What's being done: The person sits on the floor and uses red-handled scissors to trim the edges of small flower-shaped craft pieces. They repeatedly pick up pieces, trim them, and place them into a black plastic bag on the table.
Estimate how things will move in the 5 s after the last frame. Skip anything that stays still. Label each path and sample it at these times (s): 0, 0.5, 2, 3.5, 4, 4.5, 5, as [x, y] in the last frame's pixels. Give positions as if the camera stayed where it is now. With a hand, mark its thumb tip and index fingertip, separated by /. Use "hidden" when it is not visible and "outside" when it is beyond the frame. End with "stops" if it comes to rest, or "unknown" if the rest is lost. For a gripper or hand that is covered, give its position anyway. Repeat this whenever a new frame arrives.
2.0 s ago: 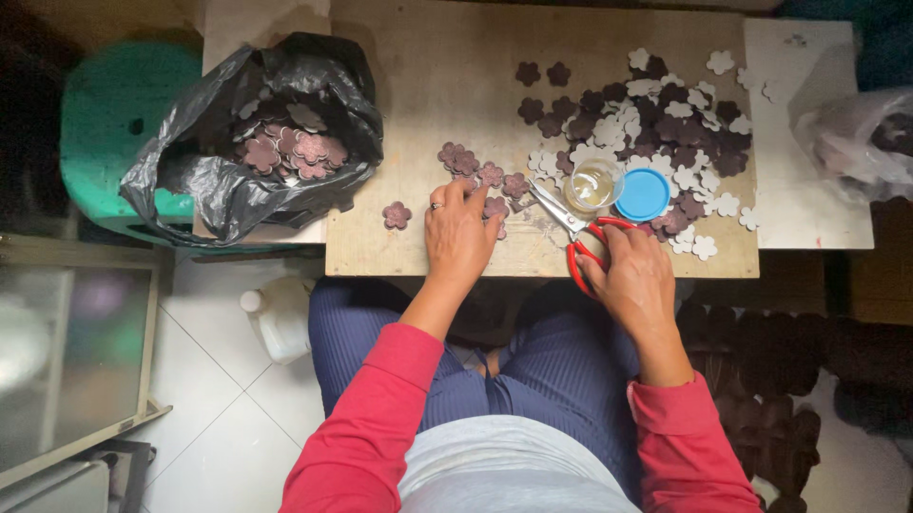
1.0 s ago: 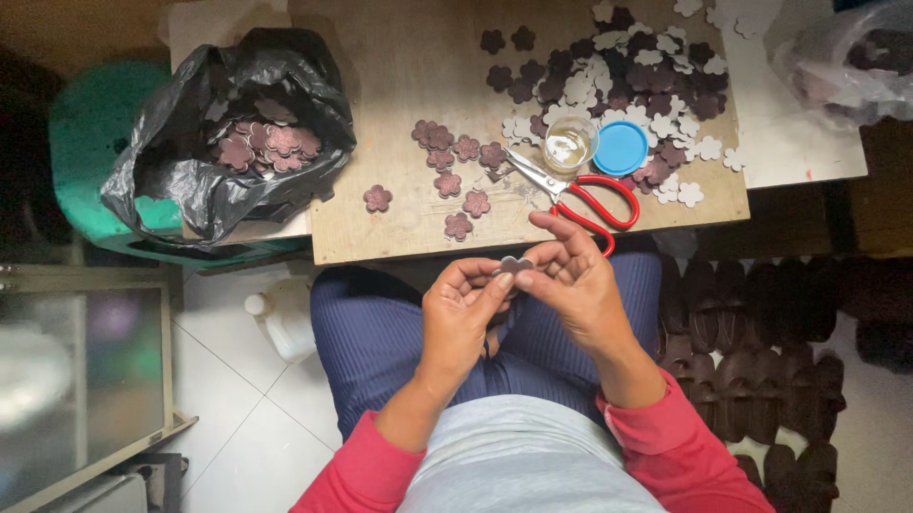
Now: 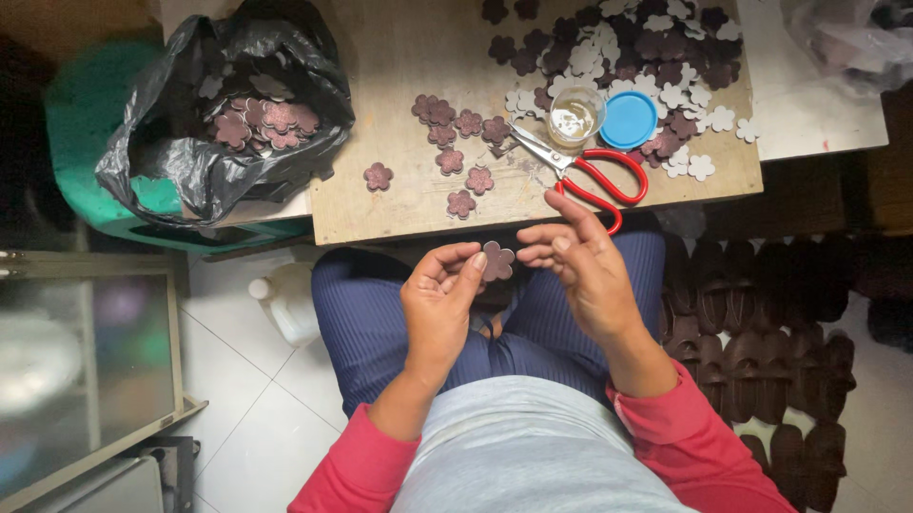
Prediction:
round blue jar lid: [628, 120] [628, 120] [628, 120] [630, 85] [584, 112] stops
brown flower cutout: [439, 113] [439, 113] [439, 109] [480, 237] [470, 235] stops
left hand: [480, 261]/[476, 247] [484, 260]/[477, 243] [447, 218]/[443, 200] [471, 238]/[470, 217] [456, 236]/[460, 217] stops
right hand: [555, 240]/[548, 197] [507, 255]/[517, 207] [432, 119]/[431, 49] [628, 102]/[655, 34] [570, 148]/[572, 89] [551, 143]/[581, 73] [584, 114]/[620, 55]

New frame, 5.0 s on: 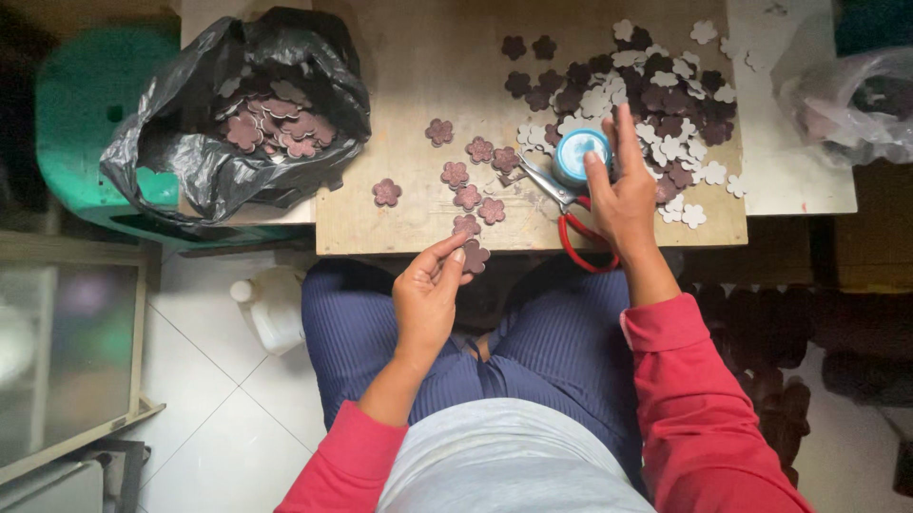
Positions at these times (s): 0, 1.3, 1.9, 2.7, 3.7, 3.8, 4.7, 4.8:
brown flower cutout: [472, 256] [476, 270] [432, 248] hidden hidden hidden hidden hidden
brown flower cutout: [479, 150] [479, 150] [479, 150] [479, 150] [488, 248] [488, 256] [509, 279] [511, 278]
left hand: [458, 254]/[463, 234] [464, 268]/[463, 257] [426, 237]/[421, 223] [453, 126]/[448, 106] [476, 245]/[474, 234] [479, 255]/[472, 247] [484, 273]/[485, 260] [496, 280]/[493, 262]
right hand: [589, 155]/[626, 105] [479, 316]/[500, 226] [499, 298]/[503, 231] [483, 307]/[474, 277] [525, 271]/[528, 234] [531, 272]/[534, 232] [518, 284]/[540, 234] [519, 287]/[539, 237]

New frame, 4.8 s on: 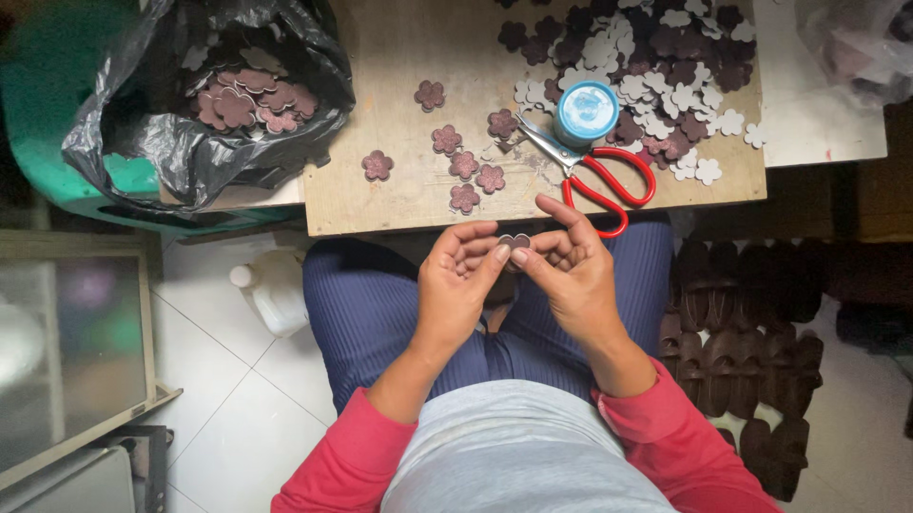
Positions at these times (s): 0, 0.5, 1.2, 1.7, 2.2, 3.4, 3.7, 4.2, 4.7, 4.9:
red-handled scissors: [583, 168] [583, 168] [583, 168] [583, 168] [583, 168] [587, 186] [553, 235] [546, 310] [546, 294] [537, 306]
brown flower cutout: [514, 247] [396, 158] hidden hidden hidden hidden hidden hidden hidden hidden
brown flower cutout: [429, 95] [429, 95] [430, 94] [459, 124] [507, 248] [468, 252] [459, 244] [469, 241] [478, 250] [484, 252]
left hand: [498, 250]/[494, 231] [385, 156]/[370, 143] [439, 106]/[418, 64] [460, 133]/[438, 102] [504, 266]/[490, 231] [478, 255]/[477, 227] [468, 246]/[461, 219] [476, 247]/[468, 220] [486, 258]/[475, 227] [491, 263]/[481, 228]
right hand: [522, 256]/[542, 201] [523, 239]/[540, 192] [502, 261]/[503, 225] [514, 263]/[518, 222] [517, 266]/[538, 199] [584, 238]/[577, 218] [603, 239]/[529, 267] [566, 328]/[529, 337] [554, 343]/[515, 291] [547, 366]/[514, 301]

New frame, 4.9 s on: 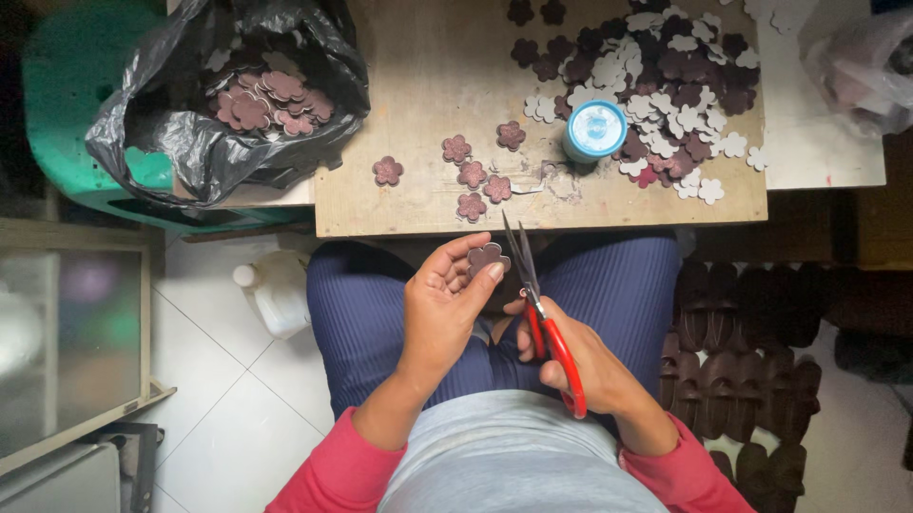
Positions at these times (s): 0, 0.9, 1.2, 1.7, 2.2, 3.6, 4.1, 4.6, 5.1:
red-handled scissors: [539, 315] [535, 313] [534, 316] [536, 317] [534, 319] [568, 220] [582, 206] [587, 190] [588, 174]
brown flower cutout: [488, 261] [489, 258] [488, 258] [487, 257] [480, 255] [317, 108] hidden hidden hidden
brown flower cutout: [511, 135] [511, 135] [511, 135] [511, 135] [511, 135] [511, 135] [511, 135] [491, 136] [510, 215]
left hand: [495, 272]/[486, 237] [499, 269]/[490, 233] [499, 269]/[490, 231] [496, 270]/[484, 228] [490, 265]/[477, 222] [320, 114]/[295, 85] [480, 129]/[479, 111] [501, 144]/[493, 131] [507, 229]/[486, 187]
right hand: [547, 374]/[515, 311] [537, 372]/[515, 316] [538, 374]/[519, 323] [546, 377]/[531, 335] [544, 377]/[535, 343] [545, 257]/[584, 221] [566, 228]/[604, 212] [582, 223]/[608, 185] [548, 227]/[553, 190]

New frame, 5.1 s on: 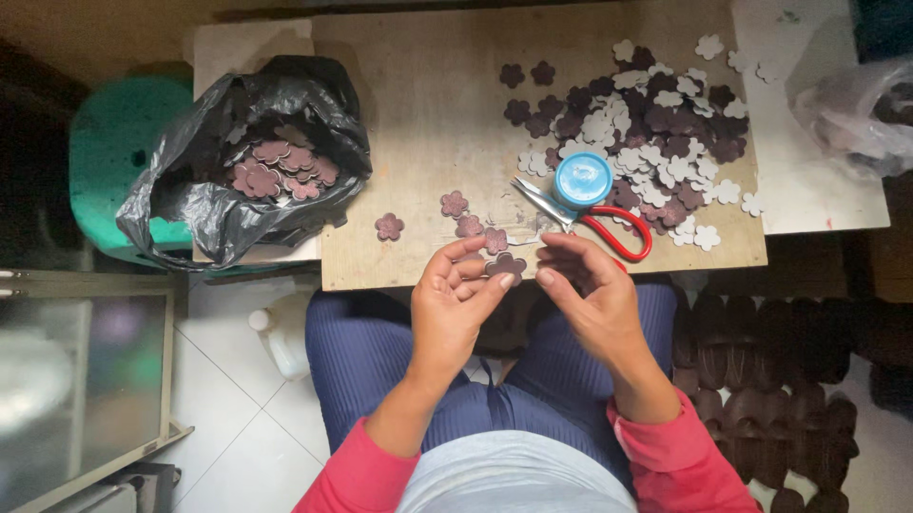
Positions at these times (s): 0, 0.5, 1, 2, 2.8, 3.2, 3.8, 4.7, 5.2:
red-handled scissors: [581, 222] [581, 222] [583, 226] [542, 361] [545, 362] [549, 360] [553, 331] [569, 253] [568, 225]
brown flower cutout: [505, 268] [500, 293] [483, 293] [490, 306] [492, 309] [485, 309] [468, 282] hidden hidden
left hand: [504, 280]/[483, 239] [495, 291]/[482, 265] [477, 290]/[468, 273] [502, 317]/[480, 268] [504, 322]/[483, 271] [494, 316]/[475, 264] [429, 272]/[459, 253] [316, 151]/[282, 123] [463, 219]/[457, 196]
right hand: [544, 276]/[548, 240] [522, 290]/[526, 255] [596, 260]/[611, 234] [528, 392]/[532, 367] [543, 397]/[545, 377] [549, 387]/[551, 373] [554, 349]/[544, 347] [560, 270]/[595, 251] [567, 252]/[593, 222]

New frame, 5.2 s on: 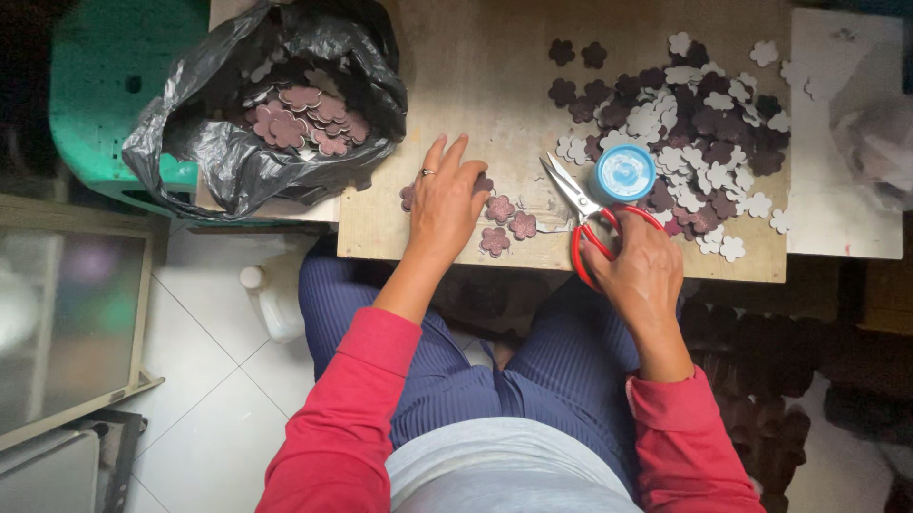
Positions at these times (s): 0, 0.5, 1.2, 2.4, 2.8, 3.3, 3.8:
red-handled scissors: [595, 218] [590, 218] [590, 217] [549, 344] stops
brown flower cutout: [481, 182] [485, 225] [479, 254] [510, 291] [510, 291] [508, 291] [503, 292]
left hand: [484, 197]/[482, 172] [479, 230]/[467, 194] [471, 257]/[459, 229] [512, 298]/[506, 261] [515, 300]/[508, 261] [513, 298]/[508, 259] [509, 298]/[495, 256]
right hand: [586, 245]/[617, 217] [582, 247]/[614, 218] [595, 247]/[614, 225] [533, 366]/[531, 344] [536, 363]/[537, 350] [536, 365]/[544, 357] [537, 367]/[550, 361]

